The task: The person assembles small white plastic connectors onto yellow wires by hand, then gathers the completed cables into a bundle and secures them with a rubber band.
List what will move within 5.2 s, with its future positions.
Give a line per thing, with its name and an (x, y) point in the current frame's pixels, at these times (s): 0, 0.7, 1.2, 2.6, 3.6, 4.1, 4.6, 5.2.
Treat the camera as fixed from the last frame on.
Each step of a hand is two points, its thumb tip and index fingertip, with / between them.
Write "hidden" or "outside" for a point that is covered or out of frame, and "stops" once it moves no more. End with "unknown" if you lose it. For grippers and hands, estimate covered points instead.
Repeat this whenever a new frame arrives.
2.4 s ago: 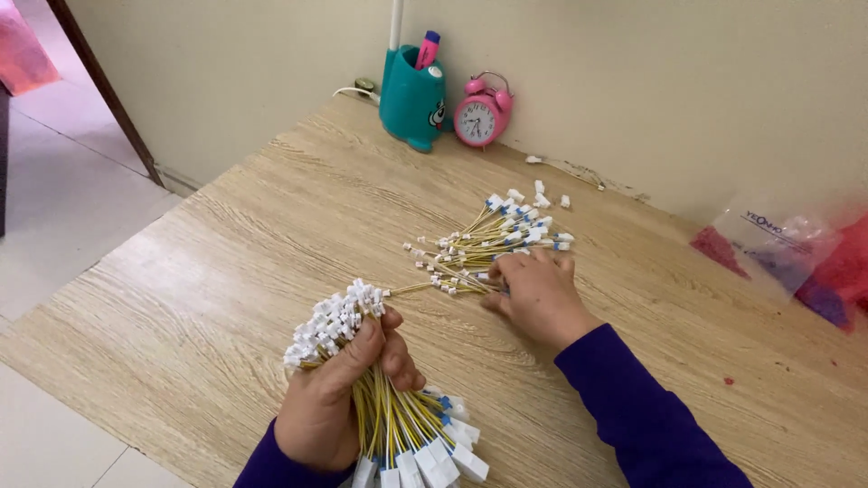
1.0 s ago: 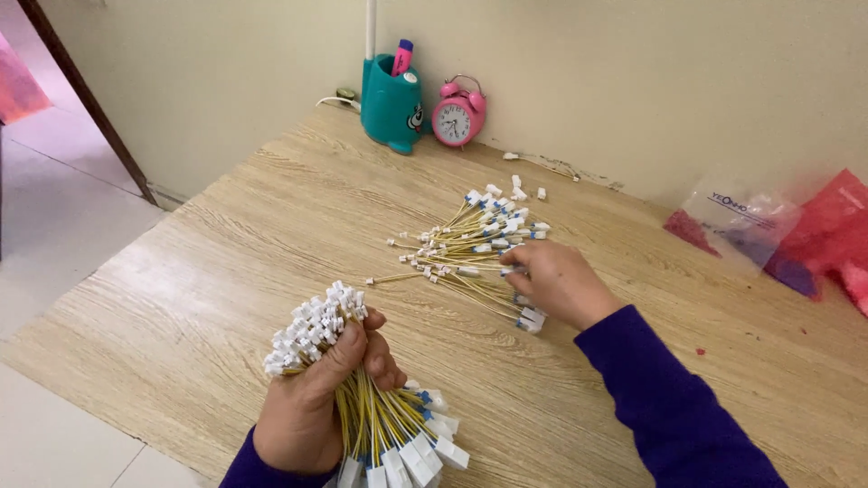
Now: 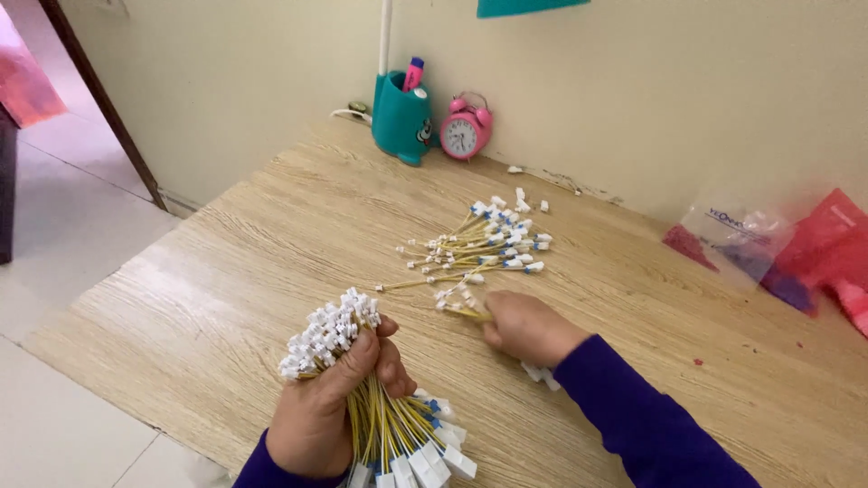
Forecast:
large bundle of yellow cables with white connectors: (369, 396) (447, 355) (495, 369) (376, 379) (386, 360) (378, 360) (374, 352) (376, 352)
loose yellow cables with white connectors: (481, 247) (481, 247) (481, 247) (481, 247) (526, 254) (528, 249) (514, 254) (531, 251)
left hand: (370, 335)/(394, 328) (483, 293)/(496, 300) (525, 298)/(535, 301) (376, 320)/(405, 335) (384, 314)/(405, 311) (382, 323)/(402, 318) (388, 340)/(410, 334) (385, 328)/(407, 326)
right hand: (489, 325)/(493, 331) (532, 337)/(556, 340) (557, 332)/(555, 338) (485, 286)/(477, 241) (486, 270)/(496, 265) (494, 261)/(476, 255) (532, 307)/(530, 261) (512, 295)/(519, 300)

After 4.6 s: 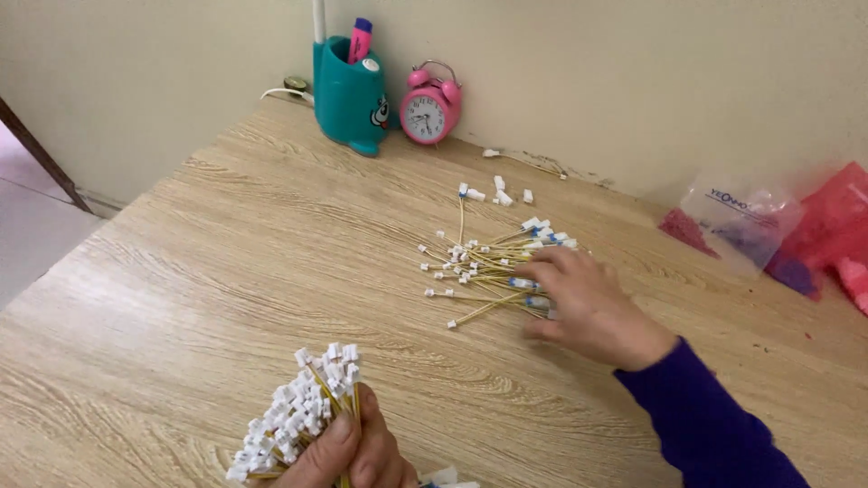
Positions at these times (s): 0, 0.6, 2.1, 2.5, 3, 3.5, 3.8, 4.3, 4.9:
large bundle of yellow cables with white connectors: (325, 447) (327, 455) outside outside outside outside outside (375, 481) (362, 459)
left hand: (344, 424)/(374, 412) (338, 414)/(369, 406) (478, 425)/(493, 411) (476, 427)/(478, 421) (492, 433)/(479, 373) (412, 448)/(424, 426) (365, 437)/(387, 424) (383, 411)/(402, 400) (367, 400)/(392, 386)
right hand: (524, 328)/(518, 271) (499, 314)/(508, 319) (570, 433)/(575, 438) (582, 391)/(544, 383) (504, 467)/(491, 368) (515, 383)/(458, 309) (474, 355)/(500, 339) (522, 298)/(549, 299) (541, 298)/(550, 312)

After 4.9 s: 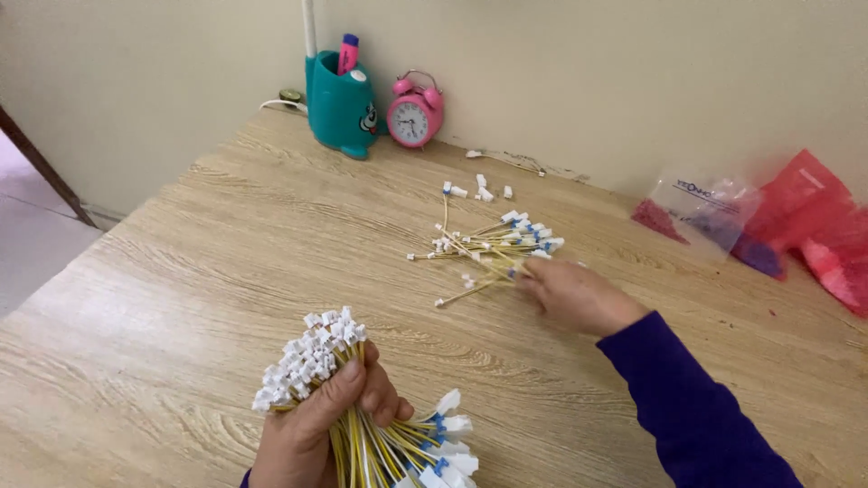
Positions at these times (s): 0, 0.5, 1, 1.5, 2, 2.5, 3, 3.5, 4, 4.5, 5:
large bundle of yellow cables with white connectors: (350, 420) (348, 414) (344, 418) (442, 454) (400, 466) (410, 463) (423, 443) (458, 454) (453, 479) (407, 462) (397, 390)
left hand: (354, 368)/(376, 358) (355, 372)/(378, 362) (348, 357)/(374, 348) (463, 371)/(477, 361) (426, 390)/(438, 368) (429, 389)/(443, 370) (439, 377)/(446, 373) (472, 400)/(462, 350) (480, 420)/(469, 377) (427, 398)/(433, 421) (390, 342)/(412, 328)
right hand: (518, 286)/(528, 299) (494, 274)/(509, 268) (537, 251)/(552, 271) (530, 394)/(526, 389) (542, 356)/(542, 368) (533, 367)/(533, 366) (502, 374)/(496, 365) (484, 412)/(467, 334) outside/(478, 328) (523, 237)/(475, 229) (483, 259)/(487, 238)

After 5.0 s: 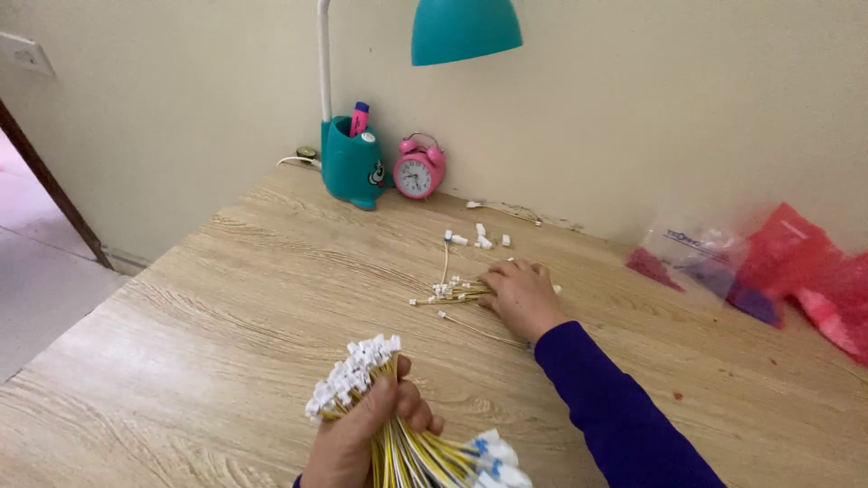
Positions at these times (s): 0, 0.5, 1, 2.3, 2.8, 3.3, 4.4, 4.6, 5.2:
large bundle of yellow cables with white connectors: (391, 427) (384, 426) (376, 434) (399, 471) (369, 444) (377, 444) (428, 470) (393, 483) (452, 482)
left hand: (385, 379)/(407, 367) (390, 383)/(405, 369) (383, 380)/(399, 366) (405, 407)/(400, 373) (367, 390)/(384, 383) (378, 400)/(394, 391) (441, 398)/(455, 389) (421, 413)/(433, 395) (487, 437)/(484, 392)
right hand: (478, 301)/(482, 281) (498, 277)/(495, 285) (492, 302)/(500, 319) (425, 404)/(405, 356) (484, 362)/(472, 304) (469, 325)/(480, 323) (498, 403)/(481, 386) (537, 370)/(527, 361) (494, 413)/(478, 363)

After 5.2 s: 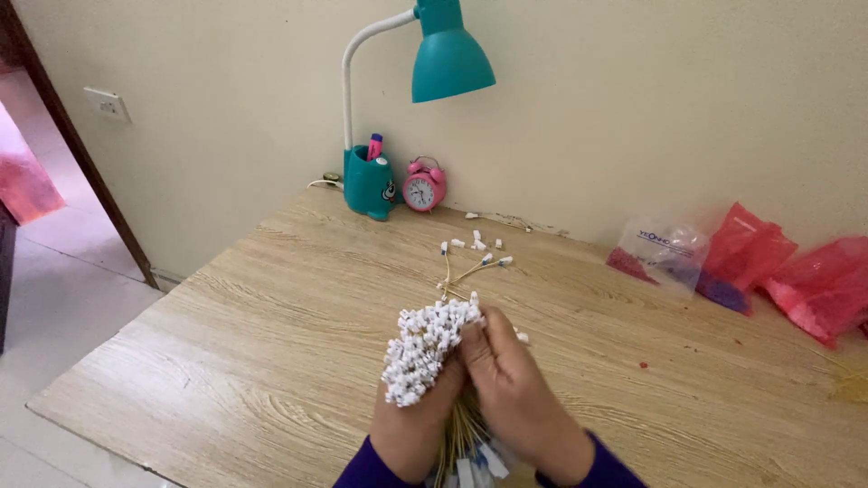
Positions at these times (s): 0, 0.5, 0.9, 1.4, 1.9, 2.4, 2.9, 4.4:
large bundle of yellow cables with white connectors: (441, 386) (388, 407) (376, 391) (354, 385) (358, 381) (371, 391) (359, 379) (459, 390)
loose yellow cables with white connectors: (464, 274) (464, 274) (464, 274) (453, 275) (460, 289) (465, 300) (497, 305) hidden
left hand: (466, 354)/(465, 327) (409, 385)/(405, 347) (372, 351)/(384, 339) (369, 391)/(386, 371) (369, 372)/(385, 356) (370, 361)/(383, 350) (374, 345)/(392, 333) (483, 375)/(476, 345)
right hand: (467, 327)/(463, 309) (389, 392)/(394, 320) (487, 288)/(469, 274) (456, 278)/(460, 275) (461, 325)/(473, 299) (483, 315)/(490, 319) (515, 324)/(496, 324) (492, 354)/(478, 308)

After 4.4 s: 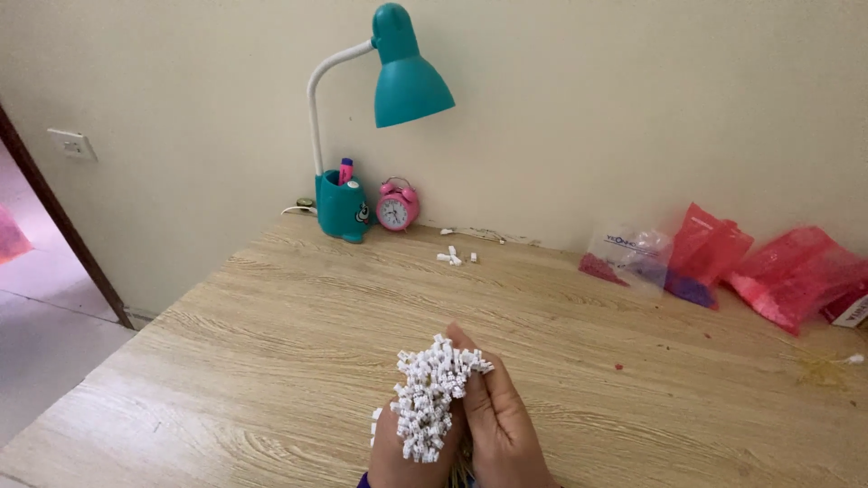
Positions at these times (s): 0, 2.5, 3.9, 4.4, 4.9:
large bundle of yellow cables with white connectors: (437, 413) hidden (464, 442) (465, 422) (440, 386)
thin yellow rubber band: hidden hidden (620, 415) (608, 359) (560, 325)
left hand: (462, 395)/(454, 365) outside (506, 458)/(493, 470) (525, 434)/(519, 431) (491, 357)/(503, 344)
right hand: (464, 375)/(450, 329) outside (619, 420)/(598, 398) (632, 385)/(573, 327) (600, 362)/(555, 306)

